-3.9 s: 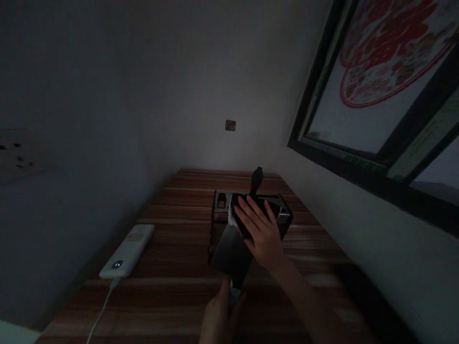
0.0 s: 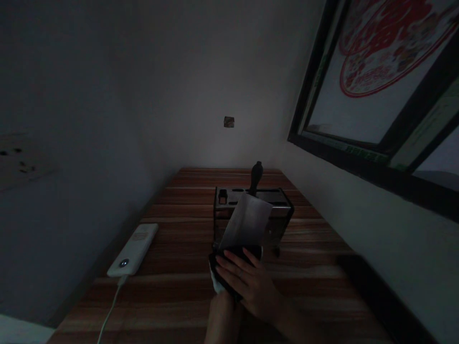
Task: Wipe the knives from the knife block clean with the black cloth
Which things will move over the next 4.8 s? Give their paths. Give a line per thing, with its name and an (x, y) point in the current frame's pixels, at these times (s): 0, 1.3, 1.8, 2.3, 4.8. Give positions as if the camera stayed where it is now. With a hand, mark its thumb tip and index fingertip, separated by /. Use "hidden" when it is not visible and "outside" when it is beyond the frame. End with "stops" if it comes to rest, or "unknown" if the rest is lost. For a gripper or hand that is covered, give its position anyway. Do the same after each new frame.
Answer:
steel cleaver with patterned handle: (242, 234) (237, 253) (241, 243) (244, 234) (245, 235)
black cloth with white underside: (234, 269) (250, 228) (236, 274) (236, 268) (236, 266)
left hand: (238, 296)/(241, 288) (244, 288)/(240, 271) unknown
right hand: (232, 289)/(216, 269) (245, 242)/(230, 224) (231, 299)/(217, 274) (232, 288)/(218, 269) (234, 283)/(215, 265)

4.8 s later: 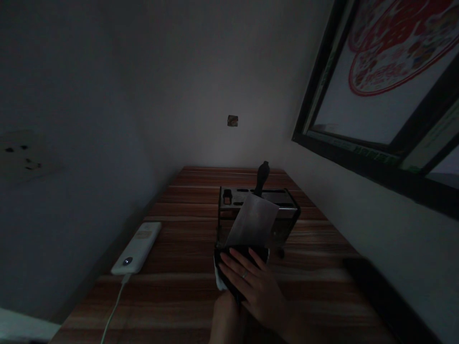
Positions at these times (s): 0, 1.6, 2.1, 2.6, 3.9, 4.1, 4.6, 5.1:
steel cleaver with patterned handle: (249, 235) (251, 234) (249, 233) (248, 233) (242, 251) (249, 236) stops
black cloth with white underside: (240, 268) (250, 241) (240, 272) (241, 264) (258, 224) (252, 242) (238, 277) (239, 269)
left hand: (243, 298)/(249, 295) (245, 291)/(243, 273) unknown
right hand: (238, 284)/(219, 266) (248, 254)/(230, 235) (238, 286)/(218, 274) (239, 281)/(220, 266) (254, 239)/(237, 218) (249, 257)/(230, 238) (236, 292)/(216, 277) (239, 286)/(219, 267)

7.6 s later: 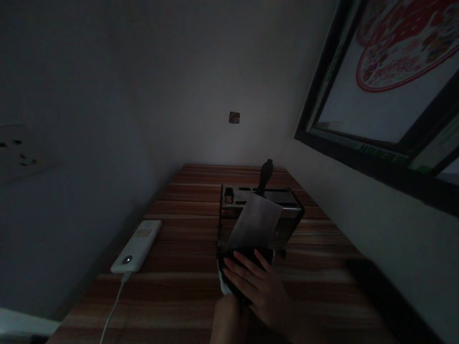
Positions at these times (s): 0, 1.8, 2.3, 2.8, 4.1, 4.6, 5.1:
steel cleaver with patterned handle: hidden (250, 241) (250, 243) (231, 216) hidden (299, 144) (295, 153)
black cloth with white underside: (244, 271) (291, 237) (294, 242) (276, 241) (262, 247) (258, 248) (258, 250)
right hand: (244, 286)/(224, 271) (304, 249)/(288, 232) (302, 238)/(293, 232) (290, 238)/(278, 230) (271, 245)/(261, 237) stops

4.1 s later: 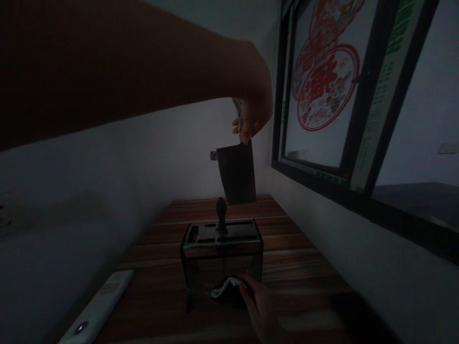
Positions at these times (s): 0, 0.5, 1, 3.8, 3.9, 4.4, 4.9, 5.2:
steel cleaver with patterned handle: hidden (234, 184) (235, 191) (239, 228) stops
black cloth with white underside: (231, 290) (228, 292) (227, 294) (222, 303) (223, 303) (229, 307) (301, 286) (303, 304)
right hand: (240, 286)/(231, 278) (237, 289)/(230, 279) (236, 289)/(228, 281) (230, 301)/(225, 290) (230, 299)/(225, 289) (227, 311)/(230, 297) (310, 293)/(304, 279) (310, 326)/(293, 303)

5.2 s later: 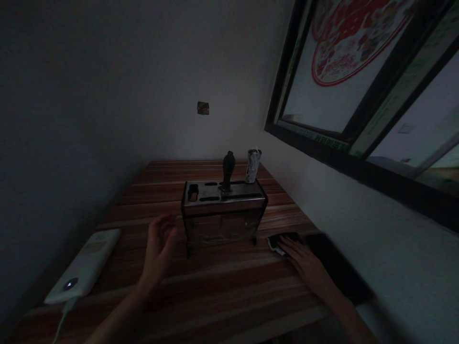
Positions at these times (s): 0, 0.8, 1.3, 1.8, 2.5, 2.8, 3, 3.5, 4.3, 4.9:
steel cleaver with patterned handle: (250, 183) (250, 183) (250, 183) (256, 181) (297, 171) (302, 172) (304, 172) (301, 172) stops
knife block with metal top: (223, 212) (223, 212) (225, 212) (229, 207) (271, 195) (279, 198) stops
left hand: (175, 229)/(171, 216) (191, 237)/(191, 212) (190, 224)/(189, 194) (196, 216)/(193, 187) (248, 198)/(242, 175) (256, 201)/(250, 179) stops
right hand: (288, 257)/(277, 244) (277, 245)/(274, 222) (260, 218)/(253, 190) (262, 210)/(255, 186) (302, 198)/(295, 188) (309, 198)/(302, 188) (310, 197)/(303, 188) (306, 196)/(302, 190) (305, 193)/(302, 188) (282, 249)/(278, 235)

